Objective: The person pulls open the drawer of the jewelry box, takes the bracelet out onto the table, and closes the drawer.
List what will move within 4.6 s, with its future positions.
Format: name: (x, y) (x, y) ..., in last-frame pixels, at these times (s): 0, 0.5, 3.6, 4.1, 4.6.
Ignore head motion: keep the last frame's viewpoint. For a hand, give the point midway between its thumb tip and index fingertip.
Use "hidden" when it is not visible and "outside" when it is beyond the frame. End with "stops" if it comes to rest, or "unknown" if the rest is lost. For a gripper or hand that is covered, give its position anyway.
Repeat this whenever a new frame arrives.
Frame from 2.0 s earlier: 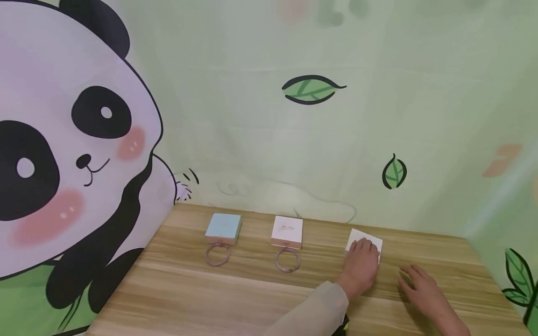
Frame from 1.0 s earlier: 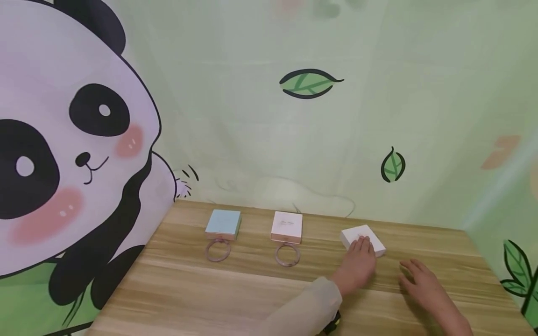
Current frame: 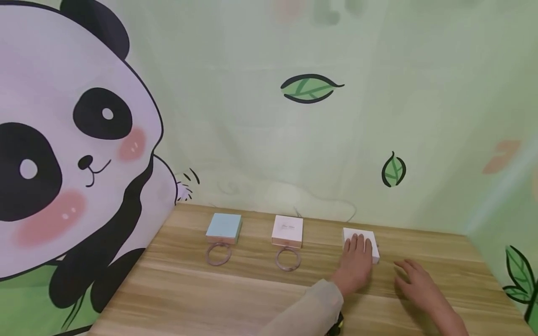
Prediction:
right hand: (381, 260) (374, 247) unknown

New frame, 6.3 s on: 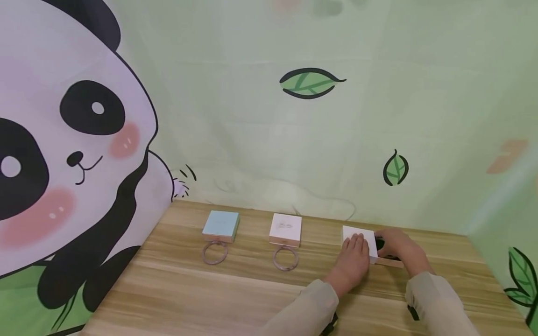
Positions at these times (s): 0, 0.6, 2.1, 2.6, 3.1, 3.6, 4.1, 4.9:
pale purple bangle bracelet: hidden (387, 246) (385, 243) (388, 251) (373, 270) (370, 277) (371, 277) (375, 283)

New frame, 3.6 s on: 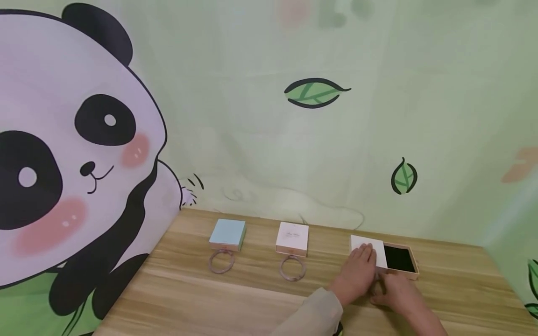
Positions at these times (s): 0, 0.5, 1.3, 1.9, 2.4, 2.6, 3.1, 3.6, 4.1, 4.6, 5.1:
right hand: (360, 277) (361, 278) (405, 261) unknown

